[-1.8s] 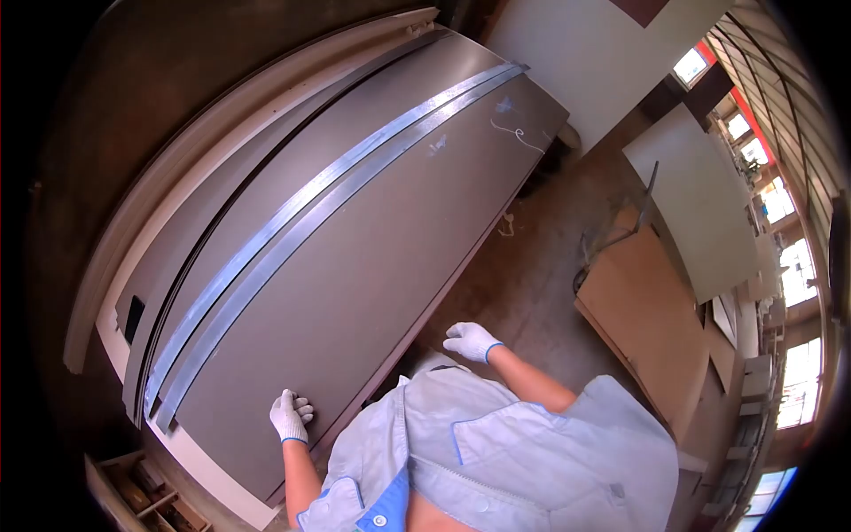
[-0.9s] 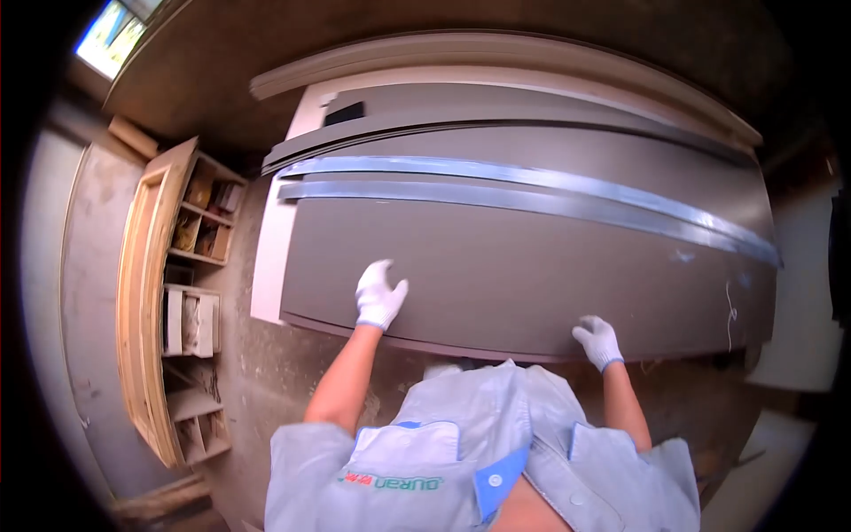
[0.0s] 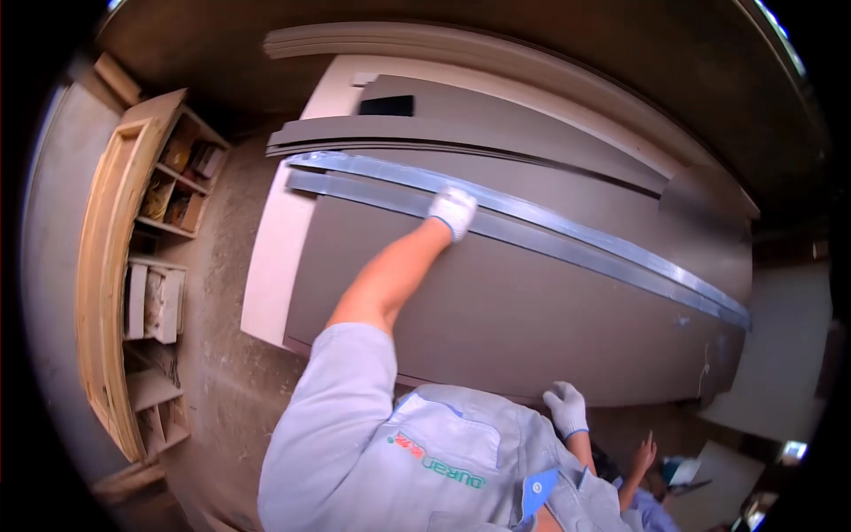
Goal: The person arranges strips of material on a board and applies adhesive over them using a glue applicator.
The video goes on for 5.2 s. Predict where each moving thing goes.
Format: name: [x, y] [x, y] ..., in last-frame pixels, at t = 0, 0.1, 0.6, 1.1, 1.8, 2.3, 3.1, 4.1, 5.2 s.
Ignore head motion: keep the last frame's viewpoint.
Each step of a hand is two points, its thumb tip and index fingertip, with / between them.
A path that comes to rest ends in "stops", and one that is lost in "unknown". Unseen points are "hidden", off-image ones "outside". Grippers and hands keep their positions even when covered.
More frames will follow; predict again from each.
long shiny metal strip: [512, 205] [517, 209] [609, 247] [624, 256] [604, 257] [607, 256] [377, 234] stops
long shiny metal strip: [507, 231] [507, 231] [614, 264] [625, 273] [600, 272] [602, 272] [374, 254] stops
left hand: [461, 215]/[463, 210] [451, 209]/[455, 203] [453, 224]/[474, 180] [417, 242]/[431, 194] [371, 285]/[383, 230] [373, 280]/[391, 228] [443, 380]/[450, 343] [255, 462]/[238, 453] [216, 212]/[232, 222]
right hand: [548, 394]/[557, 384] [549, 395]/[558, 385] [551, 399]/[557, 390] [552, 410]/[557, 402] [590, 428]/[592, 420] [569, 434]/[571, 426] [582, 414]/[587, 403] [278, 426]/[284, 407] [239, 430]/[258, 437]

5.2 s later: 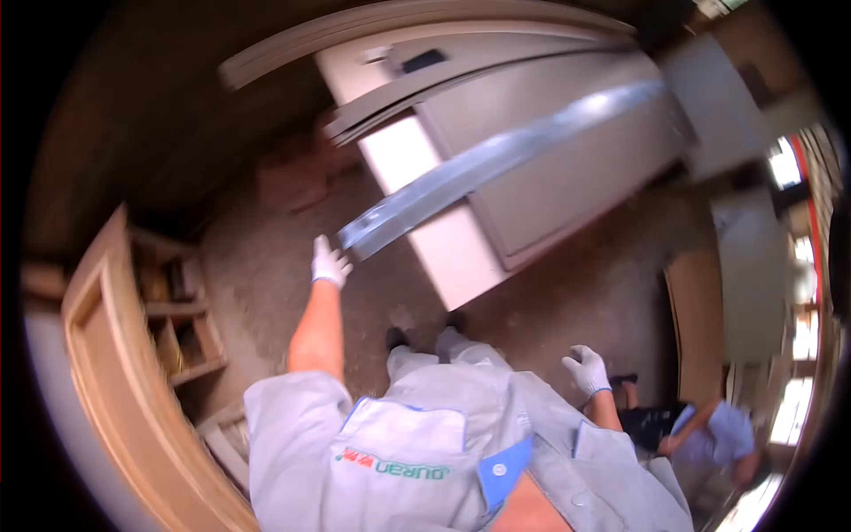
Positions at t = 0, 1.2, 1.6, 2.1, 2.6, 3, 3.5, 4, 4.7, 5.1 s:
long shiny metal strip: [492, 146] [561, 137] [569, 144] [581, 156] [596, 170] [596, 170] [596, 170] [596, 170] [546, 126] [579, 100]
long shiny metal strip: [499, 161] [561, 149] [563, 153] [566, 158] [569, 164] [569, 164] [569, 164] [569, 164] [549, 139] [584, 114]
left hand: [315, 239]/[328, 246] [361, 214]/[369, 219] [507, 324]/[493, 321] [515, 370]/[502, 361] [422, 338]/[423, 324] [428, 352]/[416, 352] [428, 346]/[418, 345] [375, 282]/[374, 290] [367, 186]/[393, 190] [450, 123]/[466, 132]
right hand: [564, 359]/[572, 350] [569, 483]/[567, 486] [514, 512]/[508, 511] [477, 531]/[469, 529] [457, 511]/[453, 510] [492, 501]/[487, 501] [494, 499]/[487, 499] [483, 483]/[477, 483] [502, 411]/[504, 411] [509, 357]/[510, 359]

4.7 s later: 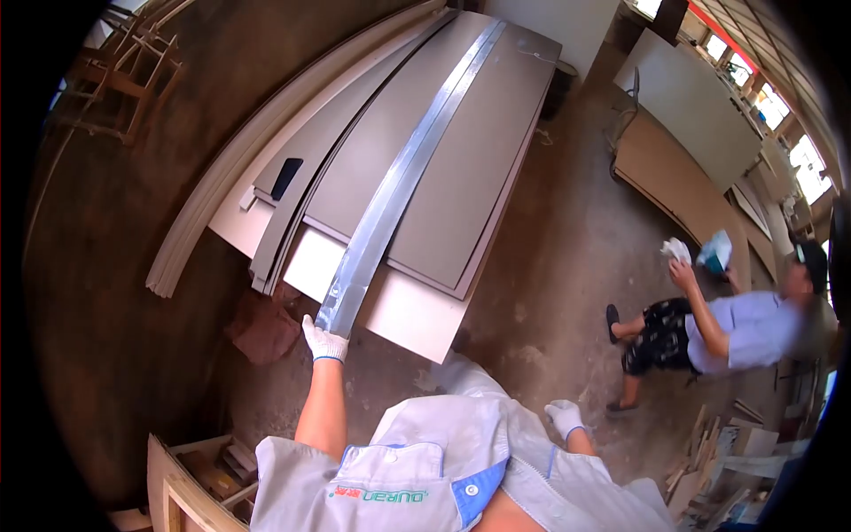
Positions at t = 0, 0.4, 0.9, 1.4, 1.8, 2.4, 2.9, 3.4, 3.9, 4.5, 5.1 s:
long shiny metal strip: [403, 162] [423, 110] [410, 82] stops
long shiny metal strip: [416, 168] [435, 118] [425, 84] stops
black smartphone: [286, 178] [286, 178] [286, 178] [286, 178] [284, 174] [206, 172] stops
bundle of long gray strips: [326, 137] [326, 137] [345, 130] [370, 142] [365, 133] [363, 132] [373, 97] [380, 109] [386, 111] [390, 105] [375, 94]
left hand: [306, 315]/[328, 303] [333, 218]/[351, 213] [283, 228]/[261, 217] [301, 232]/[299, 220] [278, 181]/[265, 168] [209, 175]/[197, 161] [310, 210]/[301, 201] [303, 279]/[305, 270] [345, 167]/[348, 181] [345, 165]/[342, 170] [330, 182]/[331, 188]
right hand: [545, 408]/[549, 404] [517, 363]/[521, 363] [440, 298]/[448, 293] [284, 257]/[296, 257] [289, 259]/[298, 259] [280, 255]/[297, 255] [283, 225]/[283, 231] [281, 301]/[301, 306] [257, 326]/[279, 334] [258, 334]/[284, 340] [262, 339]/[281, 341]

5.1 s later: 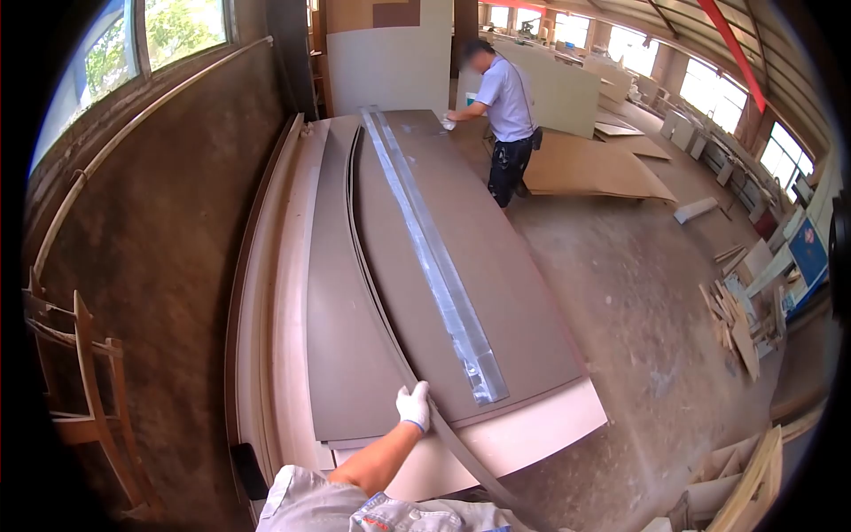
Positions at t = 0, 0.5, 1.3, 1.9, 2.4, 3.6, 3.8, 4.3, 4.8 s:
bundle of long gray strips: [362, 259] [385, 264] [384, 279] [385, 289] [377, 287] [379, 284] [380, 286] [381, 286] [374, 281]
long gray strip with brown underside: hidden hidden [404, 291] [410, 299] [415, 297] [409, 289] [409, 289] [419, 280] [410, 286]
left hand: [424, 383]/[410, 385] [428, 336]/[403, 334] [384, 374]/[354, 359] [368, 381]/[340, 370] [350, 392]/[326, 376] [366, 358]/[342, 342] [373, 363]/[349, 345] [382, 371]/[356, 353] [382, 372]/[356, 355]
right hand: outside/[528, 522] [486, 506]/[489, 500] [439, 409]/[439, 413] [452, 398]/[443, 403] [460, 400]/[464, 408] [442, 448]/[465, 419] [457, 450]/[469, 421] [494, 452]/[494, 428] [451, 457]/[474, 439]

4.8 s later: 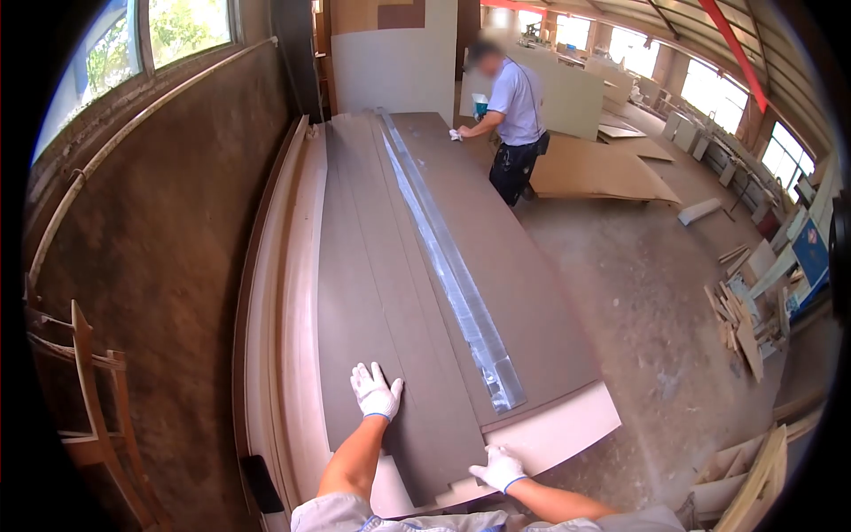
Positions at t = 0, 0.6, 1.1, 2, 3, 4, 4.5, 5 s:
bundle of long gray strips: [386, 286] [377, 313] stops
long gray strip with brown underside: [428, 293] [426, 302] [483, 353] [569, 510] [563, 517] [531, 487] [518, 459] [520, 474]
left hand: [398, 381]/[371, 364] [481, 395]/[468, 391] [551, 455]/[550, 447] [545, 454]/[542, 455] [566, 495]/[558, 489] [499, 381]/[491, 384] [420, 289]/[441, 304] [539, 448]/[511, 397]
right hand: [472, 466]/[494, 447] [498, 470]/[501, 461] outside/[603, 521] outside outside outside outside/[554, 507] [513, 490]/[514, 428]

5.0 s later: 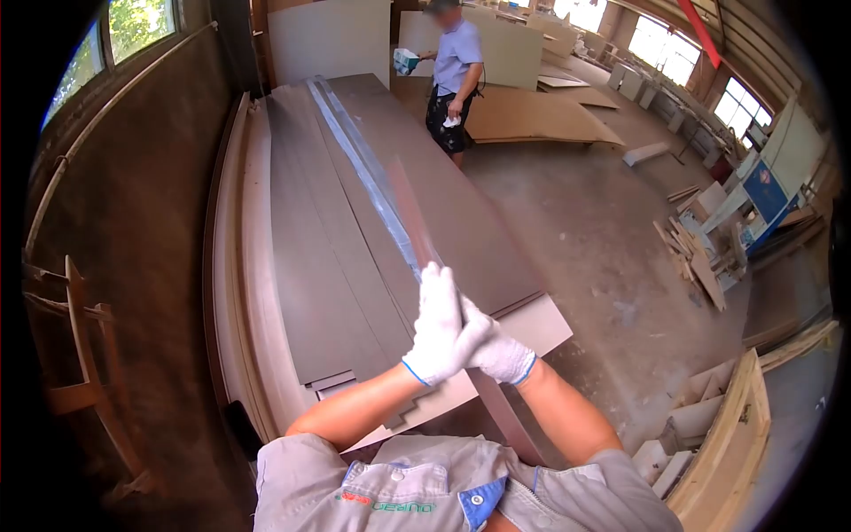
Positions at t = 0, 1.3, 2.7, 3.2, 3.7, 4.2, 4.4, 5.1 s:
bundle of long gray strips: [332, 253] [332, 253] [332, 253] [332, 253] [347, 269] [350, 262] [352, 258] [334, 235]
long gray strip with brown underside: [472, 366] [462, 306] [338, 293] [332, 329] [339, 338] [339, 332] [338, 330] [335, 322]
left hand: [470, 312]/[436, 267] [473, 359]/[472, 328] [353, 281]/[324, 271] [340, 322]/[310, 307] [345, 333]/[315, 313] [346, 329]/[316, 310] stops
right hand: [453, 352]/[442, 291] [456, 310]/[424, 256] [472, 472]/[463, 467] [452, 487]/[461, 485] [421, 388]/[439, 366] [443, 356]/[457, 341] [437, 360]/[449, 345] [436, 352]/[452, 336]

